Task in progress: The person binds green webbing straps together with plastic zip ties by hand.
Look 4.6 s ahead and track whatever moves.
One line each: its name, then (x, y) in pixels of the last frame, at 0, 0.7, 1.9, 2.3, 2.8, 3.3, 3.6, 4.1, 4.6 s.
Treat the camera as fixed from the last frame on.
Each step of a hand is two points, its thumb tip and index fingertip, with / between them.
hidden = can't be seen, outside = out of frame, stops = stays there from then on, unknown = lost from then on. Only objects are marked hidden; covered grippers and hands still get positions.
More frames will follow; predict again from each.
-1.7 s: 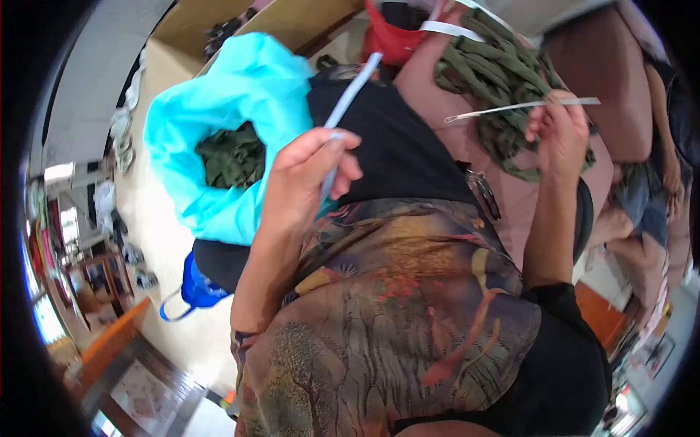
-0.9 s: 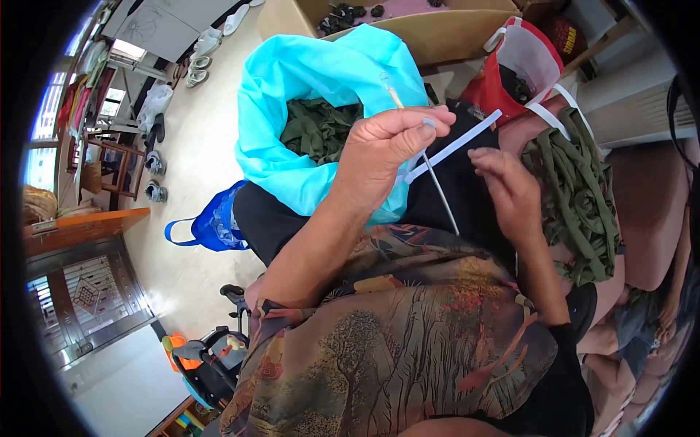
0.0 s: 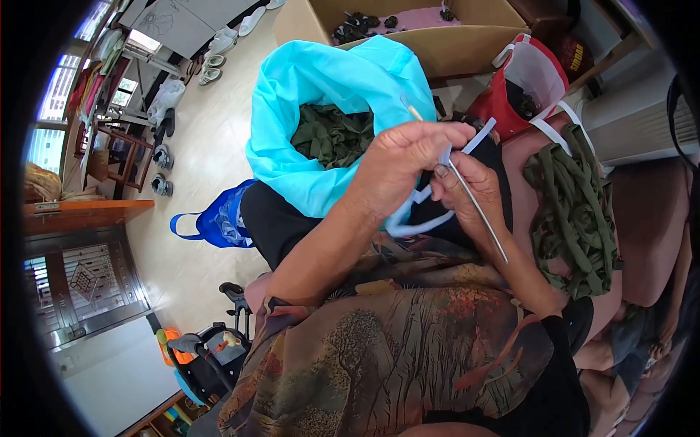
white elastic strip: (407, 227) (426, 223) (428, 219) (425, 217) (430, 211) (432, 209) (426, 215) stops
long metal threading rod: (462, 180) (393, 194) (416, 189) (418, 188) (434, 166) (435, 167) (433, 165) (435, 169) (438, 172)
left hand: (446, 144)/(460, 141) (415, 159)/(426, 126) (434, 167)/(440, 143) (435, 168)/(441, 145) (434, 174)/(444, 150) (437, 176)/(447, 152) (436, 171)/(441, 148) (435, 177)/(439, 165) (440, 172)/(442, 162)
right hand: (438, 182)/(431, 169) (462, 160)/(459, 161) (457, 162)/(456, 163) (455, 162)/(452, 160) (456, 165)/(456, 166) (455, 165)/(454, 167) (452, 166)/(449, 163) (451, 166)/(449, 159) (453, 168)/(449, 154)

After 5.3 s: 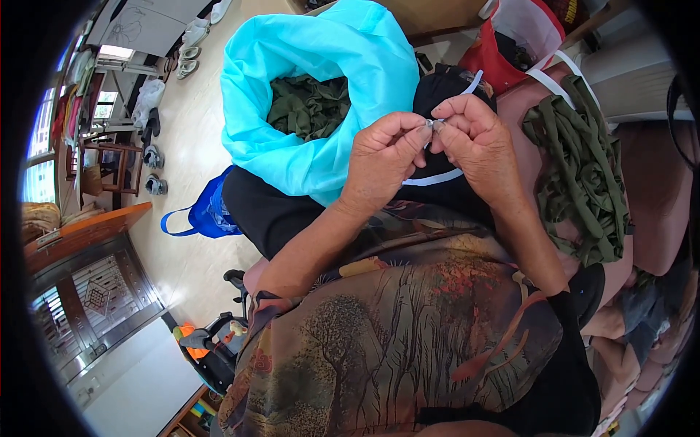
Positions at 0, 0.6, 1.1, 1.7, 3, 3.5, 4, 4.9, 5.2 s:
long metal threading rod: (424, 131) (423, 134) (404, 166) (399, 163) (399, 159) stops
left hand: (425, 138)/(426, 127) (421, 133)/(422, 124) (422, 131)/(424, 123) (420, 117)/(428, 108) (416, 121)/(424, 110) (418, 122)/(425, 112) (419, 124)/(424, 113) (414, 112)/(419, 102) (415, 110)/(420, 100)
right hand: (441, 131)/(437, 116) (437, 135)/(434, 129) (437, 135)/(433, 128) (436, 122)/(434, 118) (439, 127)/(440, 130) (439, 129)/(441, 133) (434, 125)/(432, 126) (436, 114)/(436, 113) (435, 111)/(434, 111)

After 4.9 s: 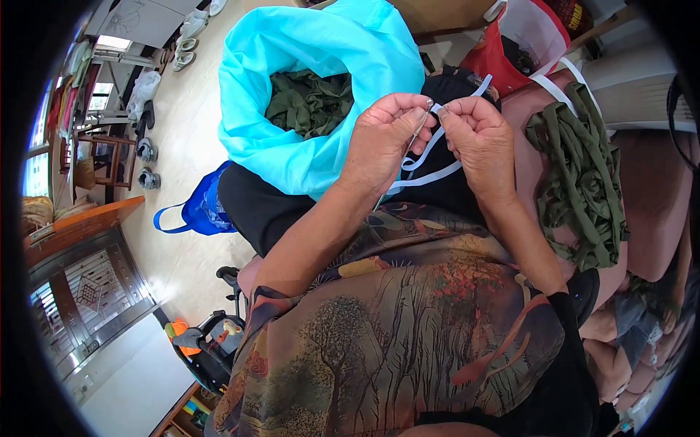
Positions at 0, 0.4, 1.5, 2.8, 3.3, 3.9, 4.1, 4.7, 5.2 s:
long metal threading rod: (402, 160) (405, 158) (407, 157) (414, 154) (404, 161) (412, 138) (420, 130) (426, 128) (417, 138)
left hand: (422, 113)/(427, 103) (423, 111)/(428, 101) (424, 113)/(428, 102) (424, 112)/(424, 113) (419, 112)/(426, 116) (418, 116)/(420, 126) (422, 117)/(424, 126) (423, 120)/(425, 131) (418, 114)/(425, 123)
right hand: (444, 116)/(444, 115) (443, 113)/(442, 113) (440, 115)/(440, 116) (438, 126)/(436, 121) (444, 123)/(443, 126) (438, 133)/(438, 135) (437, 134)/(437, 136) (450, 124)/(449, 128) (443, 131)/(443, 137)

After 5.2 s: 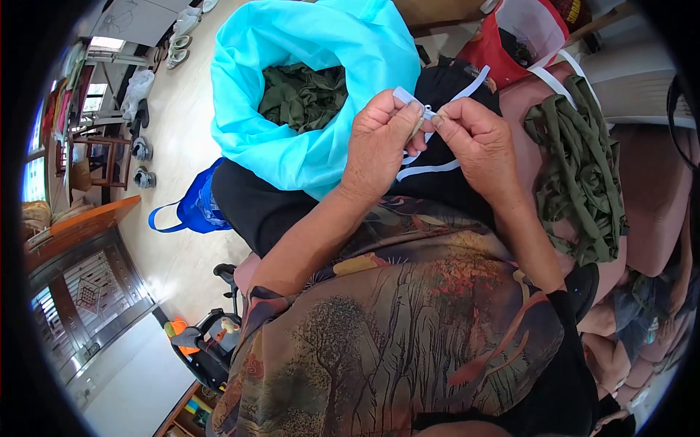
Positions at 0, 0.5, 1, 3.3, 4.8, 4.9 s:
white elastic strip: (411, 170) (412, 171) (415, 165) (466, 81) (491, 131) (487, 128)
long metal threading rod: (413, 131) (417, 120) hidden (309, 145) (397, 147) (392, 143)
left hand: (415, 106)/(422, 115) (413, 104)/(415, 119) (409, 105)/(415, 117) (289, 59)/(301, 50) (481, 162)/(478, 161) (475, 160)/(471, 159)
right hand: (440, 124)/(440, 130) (440, 127)/(440, 132) (453, 120)/(452, 123) (561, 142)/(558, 139) (512, 228)/(518, 218) (510, 229)/(516, 219)

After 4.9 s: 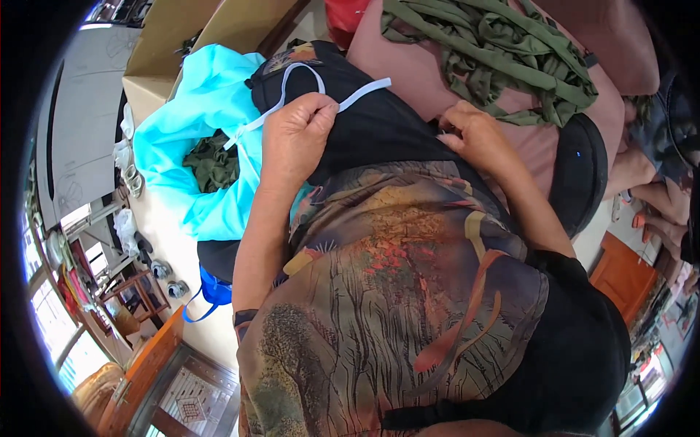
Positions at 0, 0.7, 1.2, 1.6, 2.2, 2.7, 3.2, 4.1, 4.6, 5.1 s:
white elastic strip: (319, 79) (295, 96) (290, 90) (288, 90) (276, 91) (299, 75) (286, 79) (323, 113) (309, 87) (322, 92)
long metal threading rod: (249, 164) (244, 160) (249, 176) (247, 177) (245, 178) (244, 179) (242, 180) (246, 189) (224, 165) (219, 132)
black binder clip: (443, 129) (437, 124) (431, 105) (416, 114) (364, 98) (389, 102) (382, 81) (451, 87) (456, 105) (442, 122)
left hand: (331, 113)/(330, 115) (314, 128)/(308, 124) (354, 127)/(357, 117) (361, 127)/(365, 130) (360, 124)/(363, 126) (359, 108)/(365, 110) (320, 115)/(324, 122) (232, 139)/(229, 134) (239, 172)/(240, 174) (213, 147)/(211, 127)
right hand: (449, 138)/(448, 125) (446, 134)/(451, 115) (449, 114)/(452, 115) (433, 116)/(428, 112) (381, 125)/(372, 79) (411, 131)/(403, 95) (413, 99)/(402, 71) (472, 98)/(459, 70) (475, 108)/(468, 94) (468, 112)/(473, 99)

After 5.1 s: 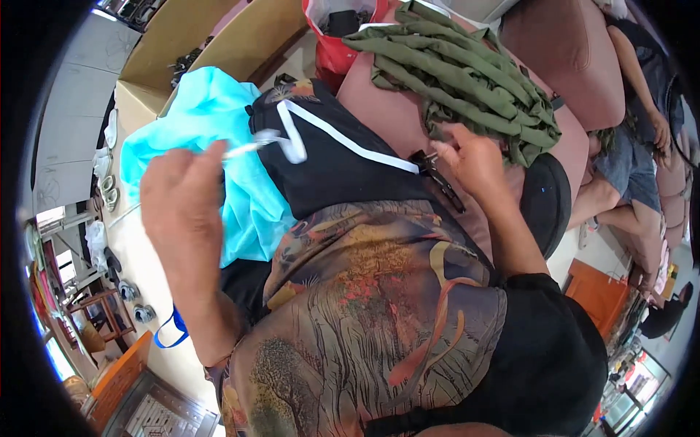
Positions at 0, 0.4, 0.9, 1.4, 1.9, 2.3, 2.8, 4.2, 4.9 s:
white elastic strip: (328, 130) (310, 96) (435, 148) (438, 139) (449, 152) (404, 165) (362, 164) hidden (400, 158)
long metal threading rod: (227, 155) (241, 142) (444, 65) (424, 75) (452, 81) (344, 50) (253, 83) (322, 81) (325, 43)
green fabric loop: hidden hidden hidden (411, 9) outside (254, 104) (226, 113) (306, 125) (267, 103)
left hand: (220, 168)/(220, 148) (334, 149)/(329, 142) (346, 4)/outside outside/(407, 9) unknown
right hand: (447, 154)/(452, 142) (361, 150)/(338, 126) (466, 129)/(453, 125) (463, 131)/(451, 127) (472, 147)/(459, 141) (384, 116)/(368, 111) (317, 152)/(306, 139) (369, 116)/(359, 102) (378, 112)/(377, 104)

